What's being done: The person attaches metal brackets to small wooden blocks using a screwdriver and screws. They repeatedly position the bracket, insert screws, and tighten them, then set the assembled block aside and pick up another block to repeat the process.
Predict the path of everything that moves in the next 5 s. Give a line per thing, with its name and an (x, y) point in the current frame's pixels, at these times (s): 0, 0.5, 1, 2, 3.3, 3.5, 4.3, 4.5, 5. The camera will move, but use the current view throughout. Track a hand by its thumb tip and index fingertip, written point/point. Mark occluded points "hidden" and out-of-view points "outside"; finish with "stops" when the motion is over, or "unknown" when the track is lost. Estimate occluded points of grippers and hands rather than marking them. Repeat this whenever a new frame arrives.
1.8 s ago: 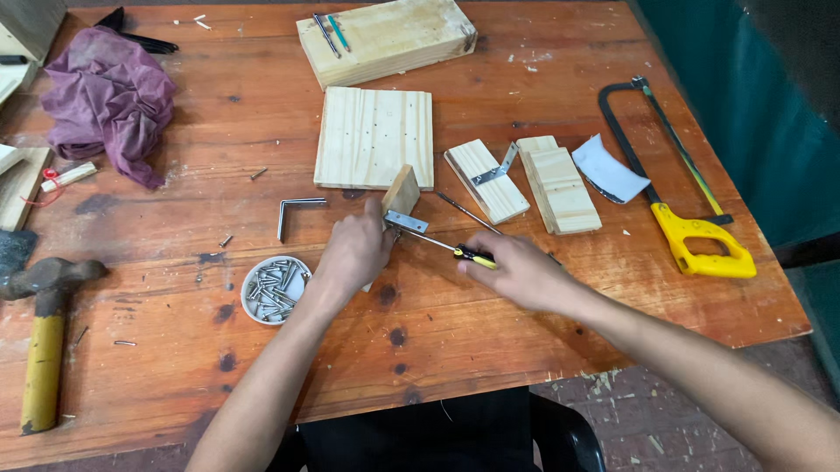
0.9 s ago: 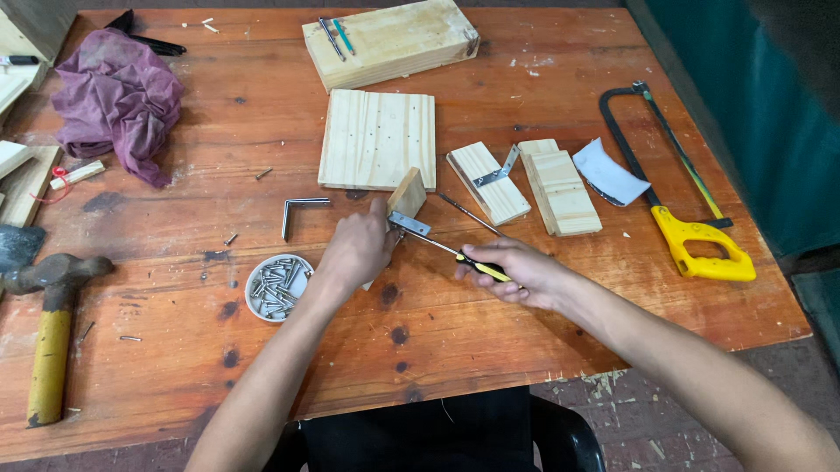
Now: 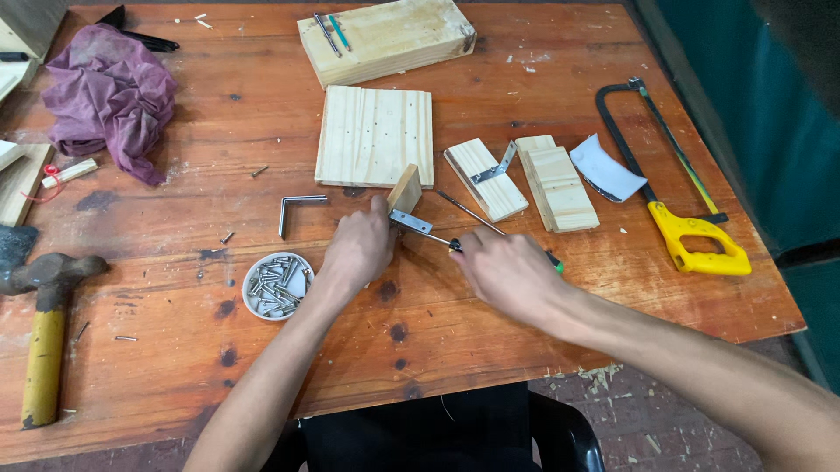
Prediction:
right hand: (463, 262)/(472, 261) (464, 245)/(463, 268) (466, 257)/(473, 248) (475, 269)/(466, 243) (450, 249)/(440, 276) (460, 256)/(462, 269) (456, 241)/(459, 273) (467, 252)/(471, 238) (460, 241)/(455, 268)

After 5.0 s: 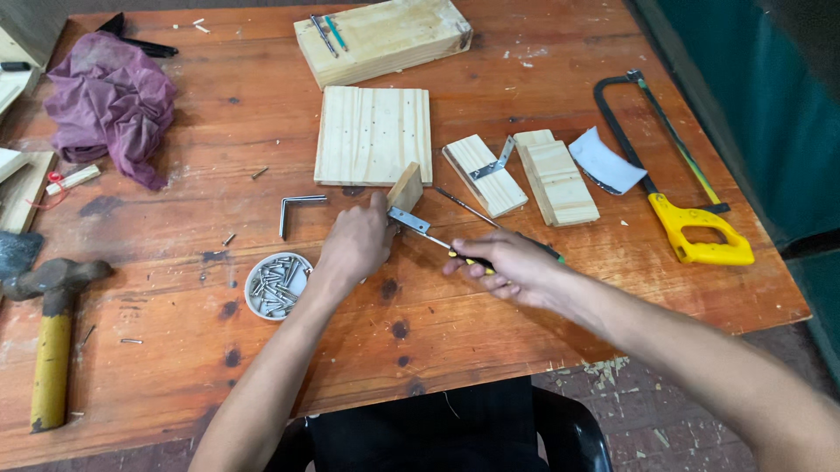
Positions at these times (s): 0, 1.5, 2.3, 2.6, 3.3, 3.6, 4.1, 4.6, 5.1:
yellow and black screwdriver: (453, 250) (450, 244) (453, 247) (447, 237) (454, 258) (453, 249) (456, 242) (456, 253) (464, 204)
small wooden block with attached bracket: (398, 211) (392, 219) (392, 218) (389, 220) (398, 220) (396, 220) (399, 218) (396, 224) (395, 239)
right hand: (456, 241)/(452, 269) (457, 267)/(461, 247) (457, 238)/(454, 263) (462, 248)/(459, 235) (458, 251)/(454, 275) (464, 279)/(468, 262) (466, 261)/(473, 253) (463, 254)/(467, 278) (469, 216)/(469, 217)

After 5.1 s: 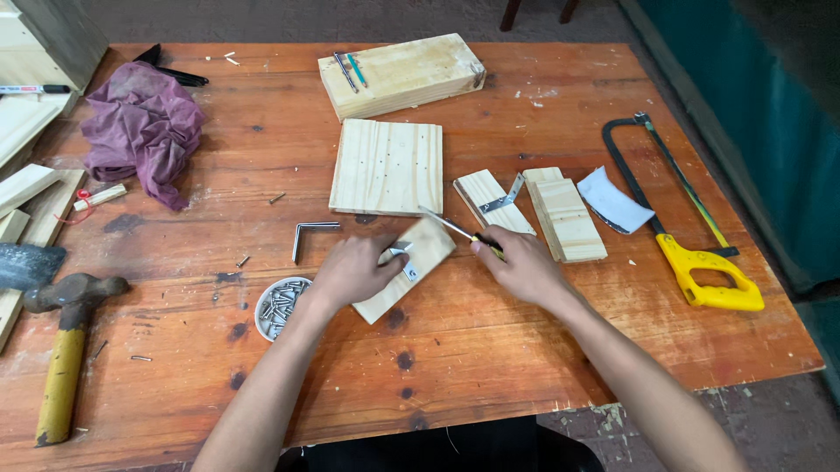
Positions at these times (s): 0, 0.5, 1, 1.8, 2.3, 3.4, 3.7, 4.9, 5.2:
yellow and black screwdriver: (472, 239) (461, 238) (460, 249) (465, 253) stops
small wooden block with attached bracket: (404, 270) (406, 269) (414, 283) (445, 237) (495, 202) stops
small wooden block with pilot holes: (571, 219) (571, 219) (571, 219) (571, 219) (571, 219) (576, 217) (596, 234) (414, 327) (406, 333)
left hand: (405, 261)/(395, 254) (397, 265)/(391, 243) (404, 274)/(397, 262) (400, 237)/(372, 188) (453, 281)/(451, 265) (544, 276)/(551, 264) (513, 293)/(520, 280) (351, 300)/(348, 290) (302, 261)/(289, 263)
right hand: (477, 250)/(477, 250) (469, 262)/(468, 237) (469, 264)/(463, 244) (455, 273)/(469, 246) (487, 233)/(511, 215) (551, 257)/(598, 221) (568, 282)/(608, 255) (440, 353)/(443, 325) (398, 351)/(398, 331)

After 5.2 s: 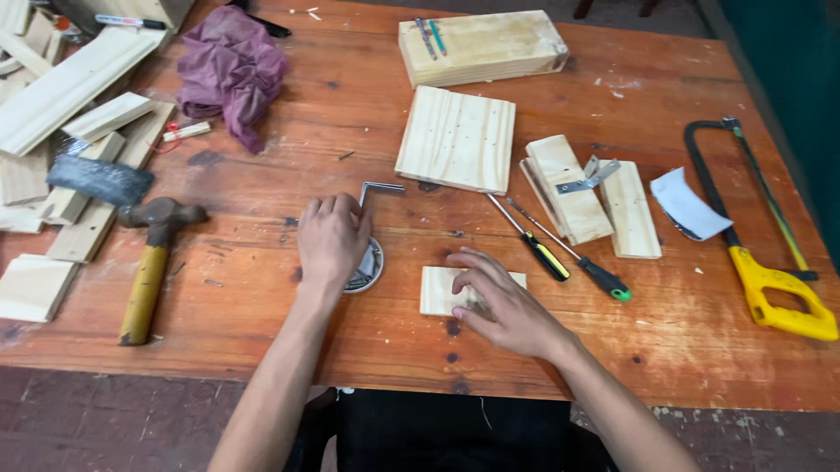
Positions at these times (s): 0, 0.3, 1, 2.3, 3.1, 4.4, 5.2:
small wooden block with pilot holes: (470, 292) (470, 292) (470, 292) (499, 297) (496, 298) (480, 294) (480, 294)
metal L-bracket: (366, 186) (367, 186) (489, 261) (481, 285) (481, 285) (482, 277) (482, 277)
left hand: (367, 218)/(355, 218) (357, 219)/(347, 223) (478, 279)/(477, 282) (483, 314)/(474, 267) (480, 315)/(475, 267) (332, 276)/(330, 255) (331, 270)/(331, 249)
right hand: (455, 316)/(458, 297) (444, 312)/(445, 297) (504, 245)/(490, 242) (477, 275)/(481, 264) (479, 273)/(481, 262) (377, 273)/(373, 261) (351, 249)/(356, 244)

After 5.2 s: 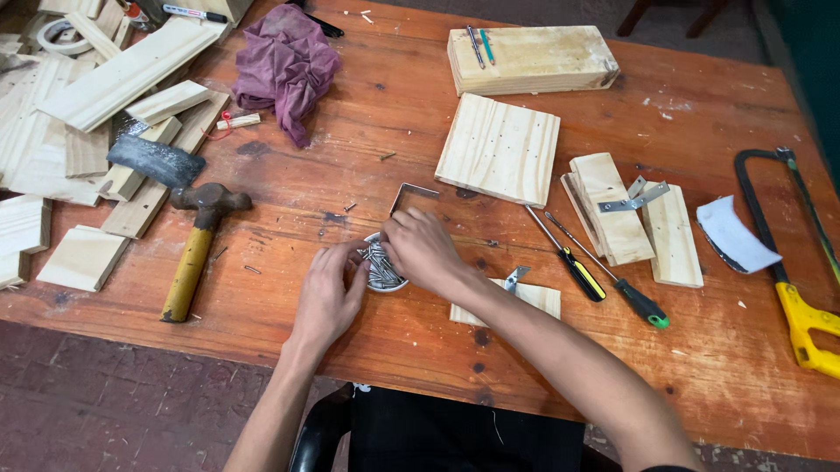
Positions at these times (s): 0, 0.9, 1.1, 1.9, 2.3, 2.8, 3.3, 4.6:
yellow and black screwdriver: (574, 256) (574, 256) (574, 256) (624, 267) (574, 283) (563, 279) (560, 280) (554, 276)
left hand: (367, 266)/(370, 246) (503, 322)/(505, 314) (508, 317)/(518, 311) (506, 317)/(514, 314) (506, 322)/(510, 316) (505, 321)/(508, 316) (506, 320)/(508, 315) (574, 256)/(602, 255)
right hand: (386, 248)/(391, 243) (582, 304)/(578, 292) (588, 290)/(603, 272) (646, 268)/(653, 243) (590, 281)/(594, 251) (572, 278)/(574, 247) (557, 293)/(557, 262) (536, 300)/(555, 302)

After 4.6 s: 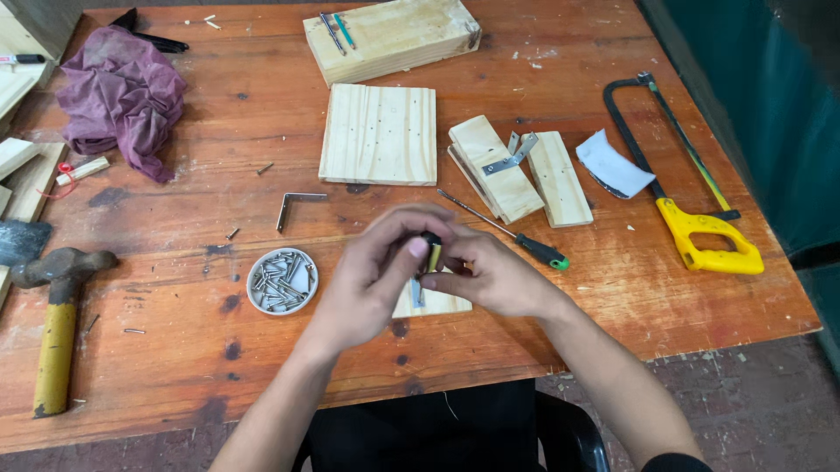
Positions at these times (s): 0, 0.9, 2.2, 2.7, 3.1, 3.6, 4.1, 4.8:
left hand: (422, 236)/(449, 228) (420, 226)/(446, 202) (438, 241)/(444, 225) (449, 246)/(435, 225) (424, 226)/(452, 239) (453, 236)/(436, 229) (437, 214)/(454, 218) (432, 239)/(439, 228)
right hand: (424, 282)/(444, 279) (418, 279)/(436, 263) (414, 279)/(424, 268) (405, 277)/(424, 256) (423, 278)/(431, 262) (405, 269)/(414, 234) (411, 268)/(441, 272) (410, 274)/(430, 256)

